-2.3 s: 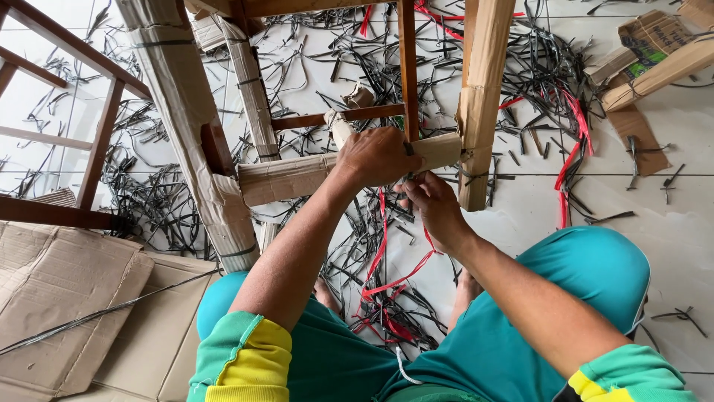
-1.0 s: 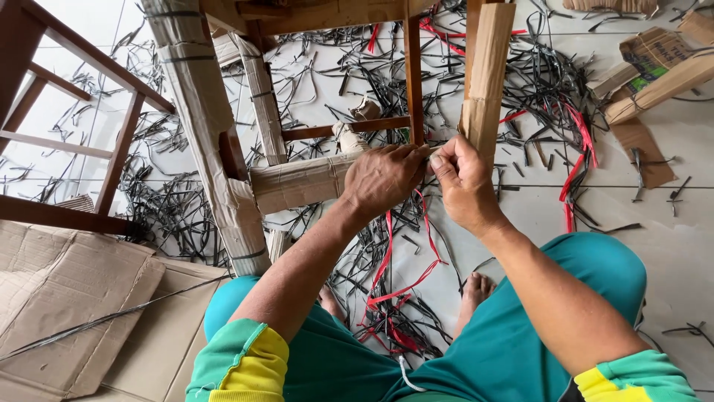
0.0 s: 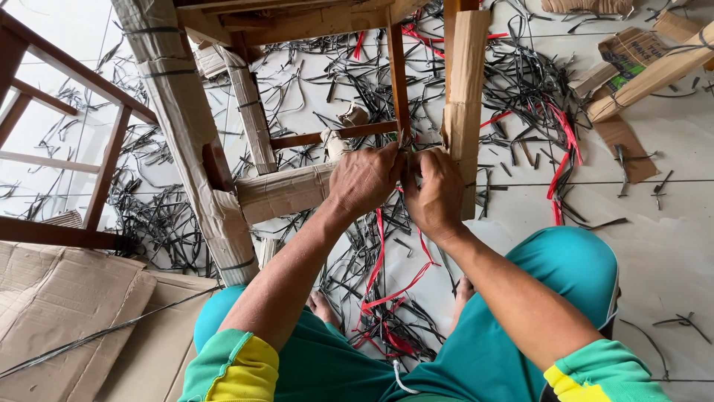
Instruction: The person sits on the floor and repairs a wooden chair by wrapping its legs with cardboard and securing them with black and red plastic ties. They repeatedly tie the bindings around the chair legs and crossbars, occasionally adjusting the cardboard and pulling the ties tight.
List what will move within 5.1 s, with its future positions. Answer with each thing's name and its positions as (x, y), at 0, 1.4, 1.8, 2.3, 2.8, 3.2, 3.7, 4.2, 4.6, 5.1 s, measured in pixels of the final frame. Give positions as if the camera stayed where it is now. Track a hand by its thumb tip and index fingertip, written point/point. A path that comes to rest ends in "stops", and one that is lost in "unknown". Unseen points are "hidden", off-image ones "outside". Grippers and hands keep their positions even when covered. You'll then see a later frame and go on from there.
black plastic tie: (405, 156) (410, 155) (410, 159) (411, 163) (405, 172) (400, 171) (400, 169) (409, 160) stops
left hand: (402, 156)/(390, 167) (398, 158)/(399, 164) (398, 159)/(401, 161) (421, 182)/(404, 160) (392, 147)/(393, 150) (406, 137)/(400, 156) (403, 131)/(395, 149) (413, 178)/(409, 173) (411, 160)/(407, 161) (406, 158)/(407, 138)
right hand: (406, 166)/(408, 167) (416, 152)/(412, 154) (418, 163)/(416, 167) (420, 152)/(411, 159) (417, 196)/(424, 202) (413, 181)/(408, 196) (408, 185)/(404, 197) (416, 160)/(419, 173) (412, 166)/(408, 165) (405, 169)/(415, 160)

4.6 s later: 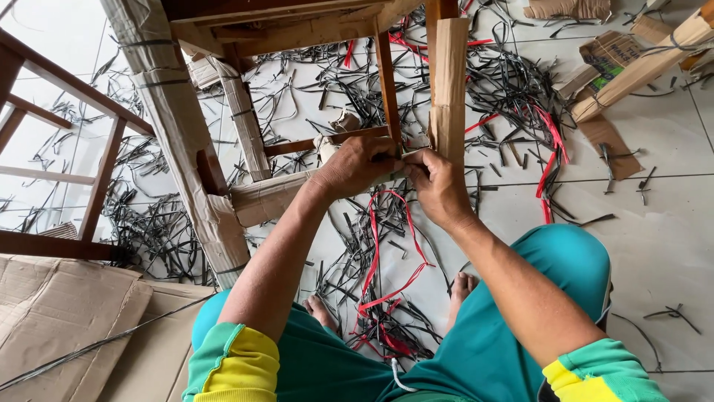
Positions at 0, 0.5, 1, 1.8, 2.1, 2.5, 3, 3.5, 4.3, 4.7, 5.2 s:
left hand: (401, 160)/(397, 161) (396, 159)/(397, 139) (390, 166)/(393, 121) (393, 165)/(391, 124) (391, 164)/(391, 125) (391, 164)/(394, 124) (395, 172)/(398, 162) (399, 170)/(404, 164) (349, 197)/(337, 168) (295, 194)/(297, 178) (301, 188)/(304, 173)
right hand: (402, 166)/(398, 165) (395, 169)/(405, 160) (403, 160)/(402, 157) (401, 162)/(400, 154) (399, 162)/(395, 159) (405, 162)/(400, 163) (405, 162)/(398, 165) (406, 161)/(402, 165) (403, 184)/(405, 186) (401, 184)/(407, 185) (341, 191)/(334, 166)

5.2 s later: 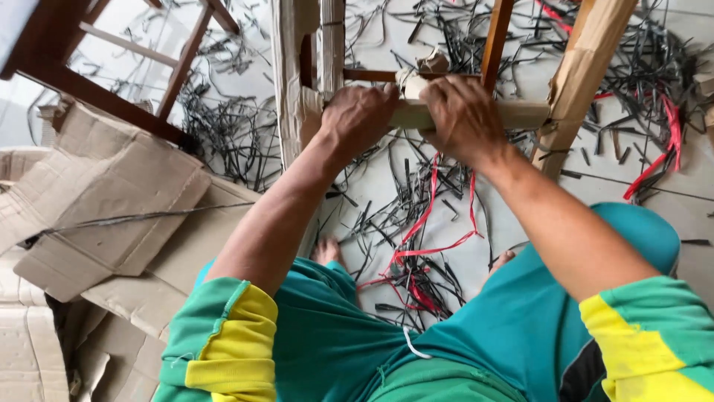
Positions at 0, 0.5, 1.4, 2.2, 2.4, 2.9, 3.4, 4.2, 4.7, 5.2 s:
black plastic tie: hidden hidden hidden hidden hidden hidden hidden (382, 153) (378, 129) (382, 149)
left hand: (383, 114)/(391, 98) (370, 116)/(382, 112) (374, 129)/(378, 100) (363, 126)/(379, 103) (362, 125)/(380, 102) (363, 125)/(380, 102) (363, 126)/(381, 101) (397, 84)/(384, 90) (390, 84)/(380, 92) (385, 117)/(389, 109)
right hand: (424, 128)/(428, 98) (402, 115)/(423, 111) (380, 114)/(397, 103) (414, 208)/(417, 208) (420, 201)/(420, 203) (437, 182)/(435, 174) (424, 214)/(413, 217) (378, 119)/(376, 138) (385, 127)/(367, 147) (380, 166)/(369, 181)

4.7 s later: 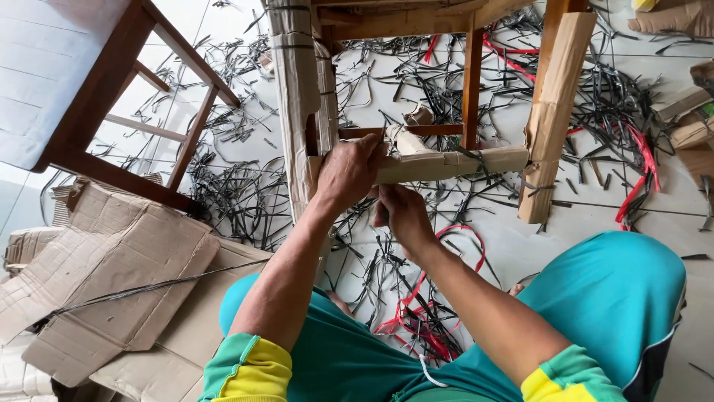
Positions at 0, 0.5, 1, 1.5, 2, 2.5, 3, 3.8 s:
black plastic tie: (377, 188) (383, 206) (371, 180) (379, 177) (364, 173) stops
left hand: (384, 149)/(376, 156) (384, 178)/(386, 170) (367, 190)/(376, 205) (385, 205)/(382, 205) (380, 196)/(378, 204) (363, 188)/(362, 185) (367, 192)/(358, 164) (355, 172)/(351, 168)
right hand: (383, 185)/(369, 204) (384, 222)/(375, 236) (376, 244)/(362, 261) (375, 178)/(375, 188) (371, 202)/(363, 182) (372, 193)/(370, 185) (378, 183)/(371, 173) (376, 199)/(359, 202)

